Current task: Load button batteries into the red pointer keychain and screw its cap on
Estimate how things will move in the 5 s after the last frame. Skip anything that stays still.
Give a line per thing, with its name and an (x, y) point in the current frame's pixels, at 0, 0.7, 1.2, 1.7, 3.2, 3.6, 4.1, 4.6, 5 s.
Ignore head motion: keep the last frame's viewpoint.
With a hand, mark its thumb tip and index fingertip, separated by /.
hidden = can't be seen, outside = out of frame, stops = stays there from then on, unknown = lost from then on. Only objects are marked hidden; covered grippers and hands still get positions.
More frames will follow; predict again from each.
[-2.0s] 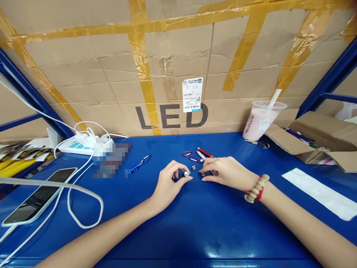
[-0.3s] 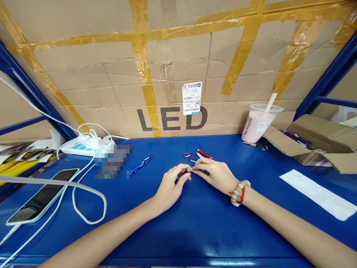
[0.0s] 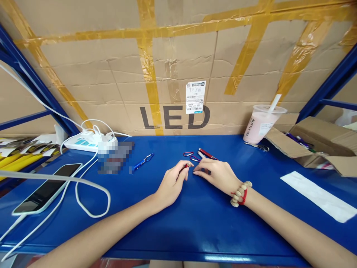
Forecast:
red pointer keychain body: (184, 170) (186, 172) (186, 174) (189, 178) (189, 178) (189, 181) (191, 179) (190, 183) (190, 179)
small silver end cap: (194, 172) (195, 167) (196, 172) (198, 177) (197, 178) (196, 180) (199, 178) (196, 181) (197, 179)
left hand: (188, 167)/(193, 167) (191, 171)/(194, 171) (191, 173)/(195, 174) (193, 179)/(196, 181) (193, 178)/(193, 181) (191, 181)/(189, 187) (194, 181)/(199, 178) (192, 183)/(190, 189) (192, 179)/(197, 178)
right hand: (196, 171)/(195, 173) (197, 165)/(196, 166) (194, 172)/(197, 172) (196, 178)/(199, 178) (201, 174)/(199, 177) (194, 182)/(197, 182) (198, 180)/(199, 181) (197, 179)/(202, 189) (195, 177)/(203, 190)

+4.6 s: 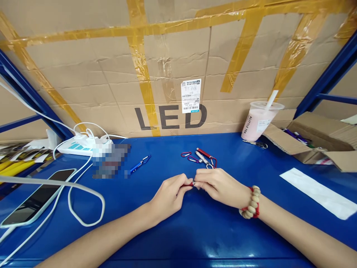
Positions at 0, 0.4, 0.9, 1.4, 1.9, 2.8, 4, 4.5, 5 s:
red pointer keychain body: (187, 185) (187, 181) (184, 174) (186, 181) (187, 185) (185, 175) (190, 183) (191, 185) (188, 182)
small silver end cap: (194, 183) (194, 181) (192, 173) (195, 180) (193, 183) (190, 175) (195, 183) stops
left hand: (189, 185)/(187, 191) (189, 181)/(195, 180) (188, 174)/(193, 173) (189, 182)/(188, 184) (189, 183)/(189, 189) (187, 175)/(190, 179) (191, 184)/(193, 192) (192, 186)/(194, 192) (190, 183)/(194, 184)
right hand: (194, 181)/(200, 191) (192, 180)/(201, 193) (196, 174)/(194, 171) (195, 178)/(197, 182) (191, 185)/(194, 185) (193, 178)/(186, 170) (193, 189)/(200, 183) (193, 189)/(200, 184) (194, 187)/(197, 185)

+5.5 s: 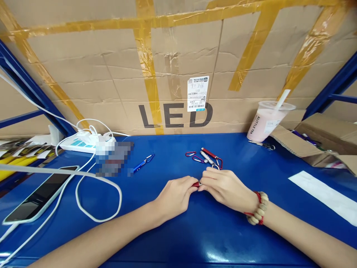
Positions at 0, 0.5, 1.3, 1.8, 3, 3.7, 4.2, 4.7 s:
left hand: (195, 184)/(198, 190) (197, 183)/(200, 186) (196, 182)/(203, 180) (195, 182)/(202, 182) (194, 186)/(201, 187) (196, 187)/(201, 188) (197, 187)/(201, 188) (192, 182)/(197, 183)
right hand: (200, 184)/(206, 190) (197, 179)/(208, 196) (201, 182)/(205, 187) (199, 186)/(207, 188) (196, 188)/(206, 190) (197, 185)/(206, 193) (198, 184)/(206, 194) (199, 184)/(203, 181)

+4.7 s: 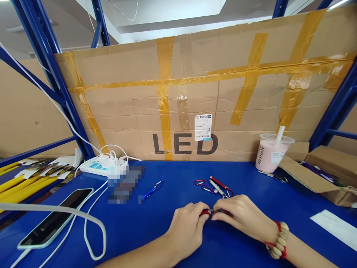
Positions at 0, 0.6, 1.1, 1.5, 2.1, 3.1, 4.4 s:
right hand: (212, 217)/(215, 214) (218, 210)/(212, 208) (218, 208)/(211, 207) (218, 208)/(209, 205) (219, 209)/(210, 206) (219, 209)/(210, 204) (220, 208)/(210, 207)

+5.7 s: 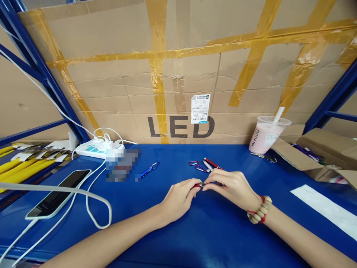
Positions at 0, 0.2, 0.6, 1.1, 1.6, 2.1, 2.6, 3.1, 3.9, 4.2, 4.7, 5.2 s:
right hand: (205, 186)/(206, 184) (205, 186)/(206, 184) (205, 187)/(207, 185) (204, 189)/(207, 187) (205, 188)/(207, 189) (205, 191)/(208, 192) stops

